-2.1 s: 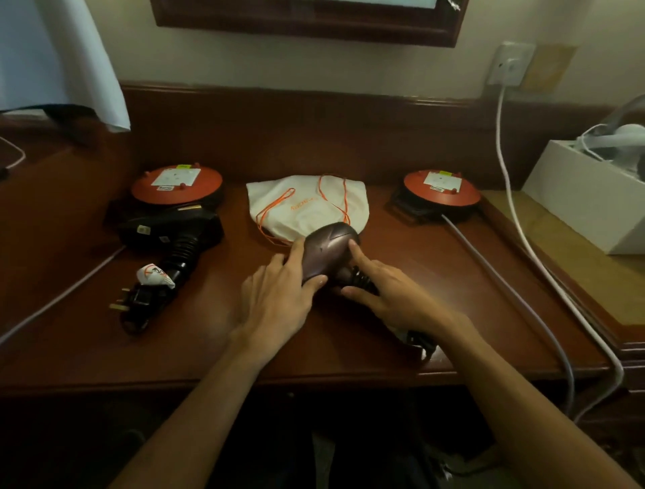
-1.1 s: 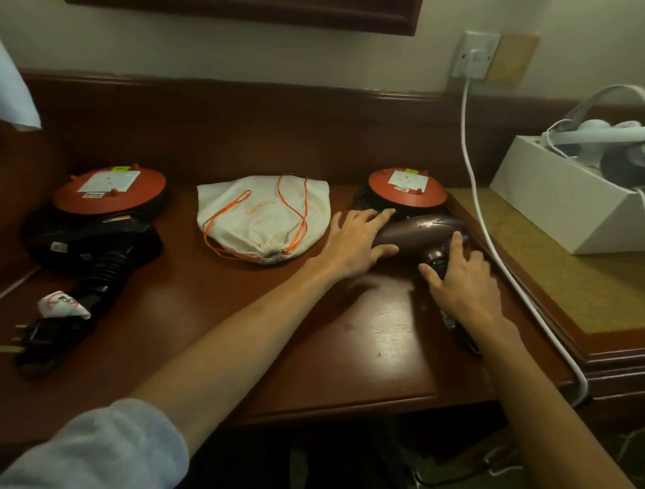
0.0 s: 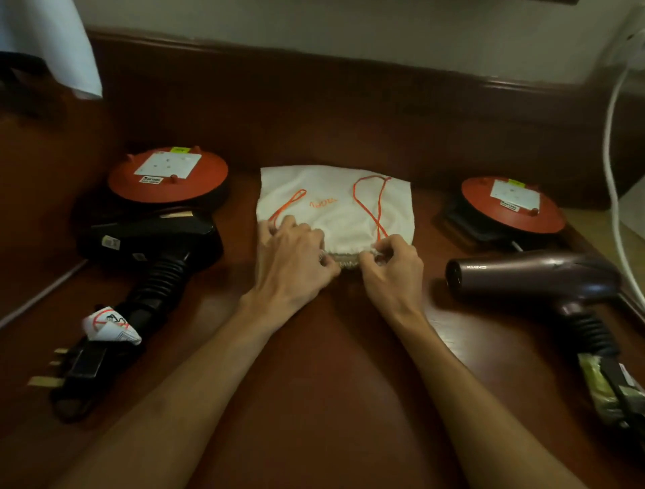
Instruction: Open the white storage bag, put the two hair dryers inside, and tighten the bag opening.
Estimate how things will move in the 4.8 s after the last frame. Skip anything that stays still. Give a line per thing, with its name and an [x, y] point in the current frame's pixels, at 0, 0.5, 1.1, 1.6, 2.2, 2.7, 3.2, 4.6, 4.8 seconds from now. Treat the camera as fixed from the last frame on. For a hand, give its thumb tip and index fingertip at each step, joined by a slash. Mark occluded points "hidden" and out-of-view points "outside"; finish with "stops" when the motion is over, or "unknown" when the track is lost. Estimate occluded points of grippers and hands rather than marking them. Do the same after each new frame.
white drawstring storage bag: [336, 212] [338, 210] [336, 213] [337, 209] [335, 217] [338, 220] [333, 219] [326, 246] [320, 239]
left hand: [332, 255]/[318, 253] [319, 245]/[314, 227] [308, 267]/[321, 236] [287, 253]/[285, 218] [283, 238]/[278, 205] [267, 235]/[264, 208] [234, 240]/[228, 219] [305, 291]/[287, 252] [308, 286]/[284, 246]
right hand: [365, 253]/[371, 254] [367, 257]/[367, 253] [369, 250]/[362, 227] [386, 241]/[391, 216] [402, 246]/[395, 219] [428, 238]/[426, 226] [432, 251]/[433, 241] [358, 281]/[381, 267] [360, 265]/[387, 241]

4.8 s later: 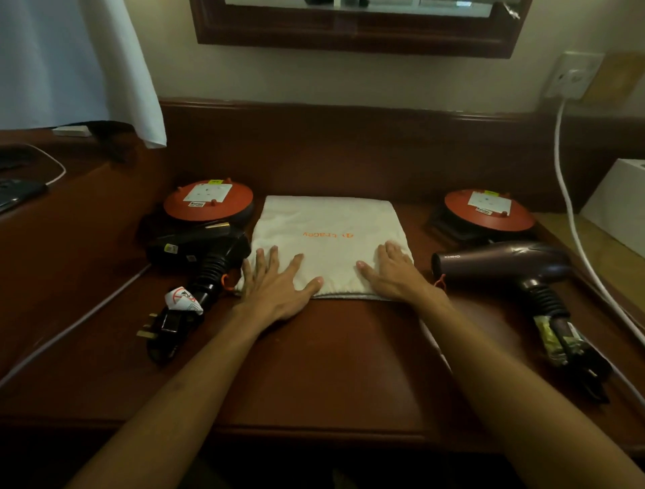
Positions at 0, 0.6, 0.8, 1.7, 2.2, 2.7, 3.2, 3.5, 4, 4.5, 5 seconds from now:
brown hair dryer: [524, 270] [524, 270] [527, 272] [385, 278] [390, 267] [395, 247] [389, 246] [397, 250] [399, 246] hidden hidden
white drawstring storage bag: [328, 245] [334, 243] [337, 244] [350, 248] [352, 264] [354, 269] [360, 269] [366, 271] [373, 267] [366, 255] [353, 257]
left hand: [319, 278]/[299, 250] [383, 279]/[374, 273] [381, 271]/[372, 270] [417, 236]/[413, 236] [421, 238]/[415, 237] [433, 218]/[425, 217] [446, 211]/[439, 213] [444, 207]/[438, 207] [443, 208]/[437, 208] [347, 253]/[333, 240] [337, 269]/[326, 241]
right hand: [360, 263]/[383, 245] [470, 270]/[489, 230] [510, 308]/[526, 245] [395, 312]/[392, 249] [409, 304]/[410, 252] [381, 289]/[398, 263] [382, 251]/[388, 248] [393, 280]/[406, 243] [412, 267]/[418, 239] [436, 234]/[438, 249] [384, 253]/[379, 232]

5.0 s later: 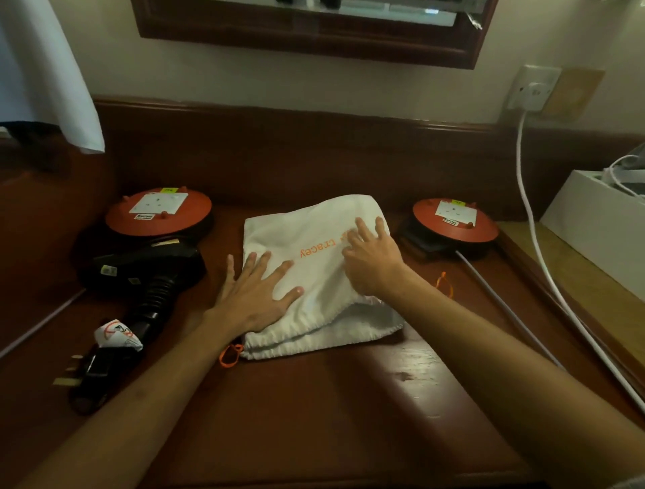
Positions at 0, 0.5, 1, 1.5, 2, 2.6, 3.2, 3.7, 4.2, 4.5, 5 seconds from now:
black hair dryer: [153, 292] [153, 292] [153, 292] [153, 292] [128, 290] [286, 251] [422, 296] [353, 328] [336, 306] [306, 280] [327, 340]
white drawstring storage bag: [317, 274] [317, 274] [317, 269] [318, 273] [324, 276] [324, 276] [319, 275] [348, 260] [354, 266] [356, 276] [329, 279]
left hand: [300, 287]/[290, 256] [300, 290]/[288, 256] [301, 284]/[286, 252] [291, 311]/[265, 263] [181, 299]/[159, 265] [292, 244]/[272, 231] [316, 330]/[308, 321] [303, 239]/[309, 241] [306, 251]/[311, 247] [315, 263]/[317, 262] [341, 312]/[323, 300]
right hand: [350, 268]/[346, 245] [348, 257]/[340, 232] [358, 257]/[356, 231] [370, 302]/[391, 256] [329, 331]/[342, 288] [294, 285]/[315, 238] [435, 326]/[432, 273] [368, 364]/[357, 304] [339, 342]/[340, 286] [303, 289]/[307, 280] [360, 339]/[347, 315]

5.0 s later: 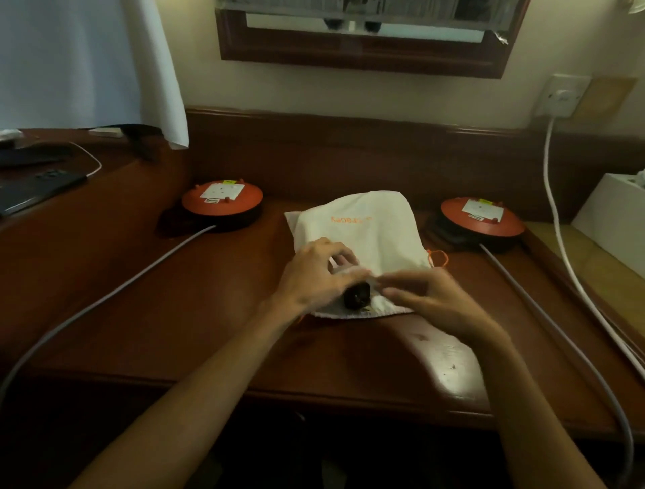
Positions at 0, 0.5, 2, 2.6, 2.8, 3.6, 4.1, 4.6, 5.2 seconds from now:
white drawstring storage bag: [361, 247] [361, 243] [356, 235] [356, 236] [356, 236] [355, 233] [345, 251] [347, 256] [351, 261]
left hand: [369, 271]/[355, 264] [341, 270]/[341, 262] [331, 276]/[313, 263] [273, 265]/[269, 266] [302, 274]/[291, 251] [300, 247]/[292, 252] [264, 251]/[247, 257] [360, 177]/[351, 163] [335, 208]/[325, 196]
right hand: [384, 294]/[374, 277] [420, 291]/[426, 288] [404, 268]/[404, 280] [453, 288]/[455, 299] [423, 292]/[431, 269] [401, 259]/[406, 273] [486, 251]/[494, 265] [381, 192]/[386, 173] [371, 222]/[386, 200]

